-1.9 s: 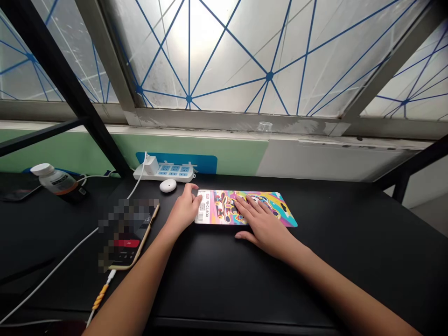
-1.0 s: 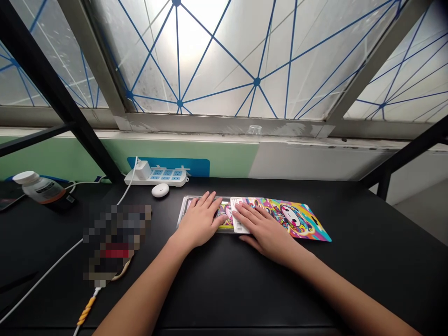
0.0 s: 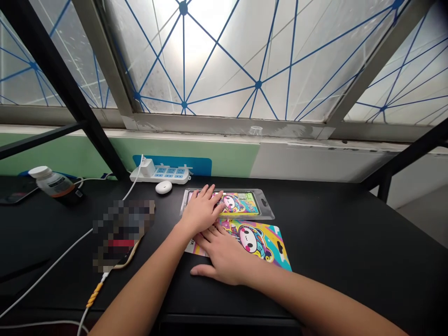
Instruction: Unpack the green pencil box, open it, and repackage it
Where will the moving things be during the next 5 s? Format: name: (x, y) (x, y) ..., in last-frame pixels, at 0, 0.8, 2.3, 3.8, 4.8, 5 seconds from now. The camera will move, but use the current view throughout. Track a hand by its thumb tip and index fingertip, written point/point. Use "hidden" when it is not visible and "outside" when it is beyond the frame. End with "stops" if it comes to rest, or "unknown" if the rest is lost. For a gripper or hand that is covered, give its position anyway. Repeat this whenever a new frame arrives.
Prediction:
colorful cardboard backing card: (237, 245) (228, 243) stops
green pencil box with cartoon lid: (223, 203) (223, 203) (224, 254) (228, 245) (228, 239) (229, 239)
left hand: (223, 204)/(223, 192) (222, 205)/(222, 194) (194, 268)/(191, 234) (193, 256)/(189, 227) (180, 247)/(190, 229) (182, 246)/(190, 231)
right hand: (192, 270)/(189, 229) (203, 244)/(199, 243) (254, 273)/(253, 248) (250, 245)/(251, 233) (235, 258)/(232, 252) (259, 308)/(252, 273)

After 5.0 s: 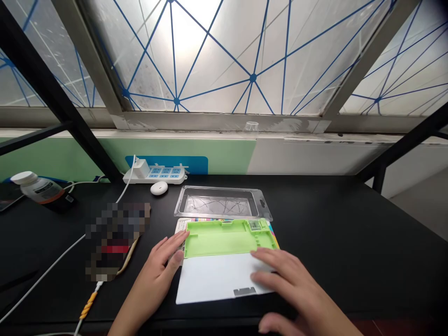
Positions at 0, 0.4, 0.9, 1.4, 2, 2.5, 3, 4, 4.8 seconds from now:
colorful cardboard backing card: (226, 241) (226, 241) (226, 241) (226, 241) (236, 248) (252, 270) (283, 219) (306, 217) (295, 222)
clear plastic blister tray: (223, 203) (223, 203) (223, 203) (223, 203) (220, 202) (212, 202) (209, 215) (213, 213) (246, 219)
green pencil box with cartoon lid: (228, 240) (230, 240) (229, 241) (224, 203) (216, 201) (208, 201) (207, 213) (209, 211) (242, 218)
left hand: (180, 249)/(188, 233) (182, 252)/(182, 229) (182, 250)/(177, 223) (204, 221)/(197, 200) (229, 206)/(224, 190) (221, 205)/(216, 190) (224, 208)/(219, 203) (227, 208)/(220, 204) (207, 183)/(210, 185)
right hand: (261, 311)/(253, 274) (278, 264)/(271, 237) (272, 256)/(271, 232) (255, 214)/(251, 202) (238, 286)/(227, 234) (253, 239)/(261, 238) (266, 197)/(267, 199) (272, 199)/(277, 203) (275, 209)/(273, 204)

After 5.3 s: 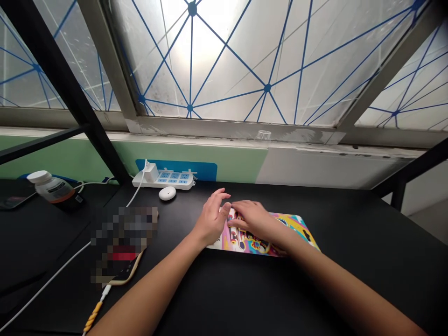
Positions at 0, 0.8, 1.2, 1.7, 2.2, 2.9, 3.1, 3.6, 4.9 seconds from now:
colorful cardboard backing card: (262, 233) (252, 231) (243, 250) (243, 239) (250, 231) (240, 228) (241, 229) (247, 230) (306, 236)
clear plastic blister tray: (256, 229) (253, 225) (244, 246) (244, 234) (246, 244) hidden hidden hidden (244, 232)
green pencil box with cartoon lid: (254, 228) (252, 224) (241, 244) (240, 233) (244, 244) hidden hidden hidden (237, 231)
left hand: (228, 203)/(229, 198) (234, 227)/(234, 226) (225, 263)/(224, 254) (225, 250)/(227, 220) (226, 243)/(223, 227) (222, 234)/(215, 214) (220, 234)/(214, 215) (223, 237)/(216, 215) (228, 233)/(220, 211)
right hand: (230, 219)/(230, 210) (277, 233)/(279, 234) (273, 281)/(277, 277) (256, 244)/(248, 217) (267, 249)/(251, 231) (234, 266)/(226, 229) (264, 268)/(254, 232) (237, 276)/(231, 231) (277, 250)/(264, 227)

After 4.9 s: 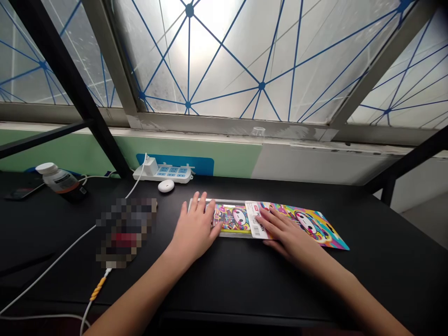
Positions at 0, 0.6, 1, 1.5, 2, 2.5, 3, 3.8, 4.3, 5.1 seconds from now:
colorful cardboard backing card: (294, 224) (311, 229) (270, 267) (235, 241) (227, 240) (232, 240) (228, 243) stops
clear plastic blister tray: (237, 219) (212, 209) (222, 201) (227, 203) stops
green pencil box with cartoon lid: (230, 218) (208, 208) (217, 200) (222, 202) (222, 202) (222, 202) (221, 201) (226, 199) (230, 239) (235, 256)
left hand: (222, 220)/(215, 201) (225, 209)/(219, 193) (232, 200)/(225, 188) (236, 201)/(229, 188) (238, 202)/(231, 188) (237, 202)/(231, 188) (221, 191)/(219, 195) (222, 203)/(218, 190) (208, 243)/(216, 232) (204, 270)/(184, 218)
right hand: (267, 237)/(256, 216) (287, 227)/(264, 211) (231, 285)/(216, 255) (201, 252)/(193, 237) (198, 257)/(194, 246) (196, 253)/(196, 242) (236, 197)/(237, 200) (235, 205)/(242, 193) (258, 246)/(252, 238) (272, 221)/(268, 219)

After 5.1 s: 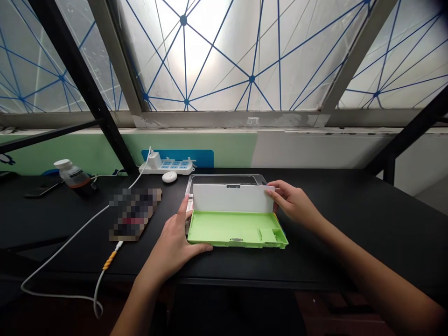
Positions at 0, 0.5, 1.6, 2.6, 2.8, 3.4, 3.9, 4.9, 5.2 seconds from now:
colorful cardboard backing card: (229, 217) (229, 217) (229, 217) (229, 217) (229, 217) (230, 219) (237, 231) (300, 208) (305, 205)
clear plastic blister tray: (227, 181) (227, 181) (227, 181) (227, 181) (227, 181) (229, 186) (220, 185) (219, 196) (218, 196)
green pencil box with cartoon lid: (236, 229) (239, 220) (228, 219) (234, 200) (230, 176) (225, 186) (217, 184) (215, 195) (215, 195)
left hand: (207, 242)/(187, 196) (203, 231)/(199, 215) (185, 215)/(196, 205) (207, 207)/(195, 183) (212, 187)/(199, 166) (229, 181)/(219, 169) (224, 183)/(217, 172) (236, 197)/(235, 187) (236, 199)/(236, 188)
right hand: (269, 193)/(266, 195) (274, 225)/(269, 208) (237, 242)/(235, 230) (276, 215)/(273, 195) (263, 193)/(261, 178) (233, 231)/(227, 209) (238, 215)/(245, 213) (264, 191)/(269, 196) (271, 188)/(277, 194)

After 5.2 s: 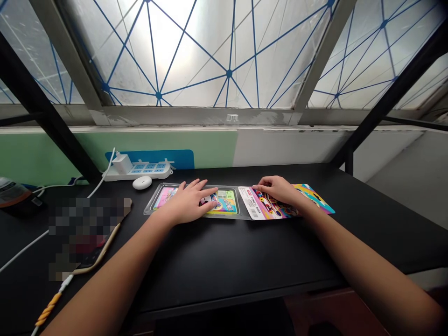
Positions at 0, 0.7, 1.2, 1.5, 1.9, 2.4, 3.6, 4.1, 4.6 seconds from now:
colorful cardboard backing card: (286, 202) (273, 208) (272, 205) (240, 204) (219, 203) (224, 201) (204, 200) (214, 199) (218, 180)
clear plastic blister tray: (198, 201) (208, 205) (224, 205) (219, 207) hidden hidden (209, 194) (217, 199) (222, 192)
green pencil box with cartoon lid: (195, 200) (204, 205) (220, 204) (216, 205) hidden hidden (208, 194) (214, 198) (222, 191)
left hand: (218, 202)/(218, 190) (224, 191)/(223, 180) (182, 160)/(191, 168) (170, 158)/(186, 167) (181, 179)/(181, 166) (183, 187)/(187, 170) (186, 159)/(196, 172) (221, 212)/(216, 186) (222, 195)/(215, 174)
right hand: (252, 187)/(259, 192) (240, 187)/(246, 194) (254, 198)/(252, 187) (210, 199)/(212, 186) (207, 195)/(211, 188) (238, 192)/(239, 192) (240, 204)/(241, 208) (237, 204)/(237, 186) (240, 202)/(242, 180)

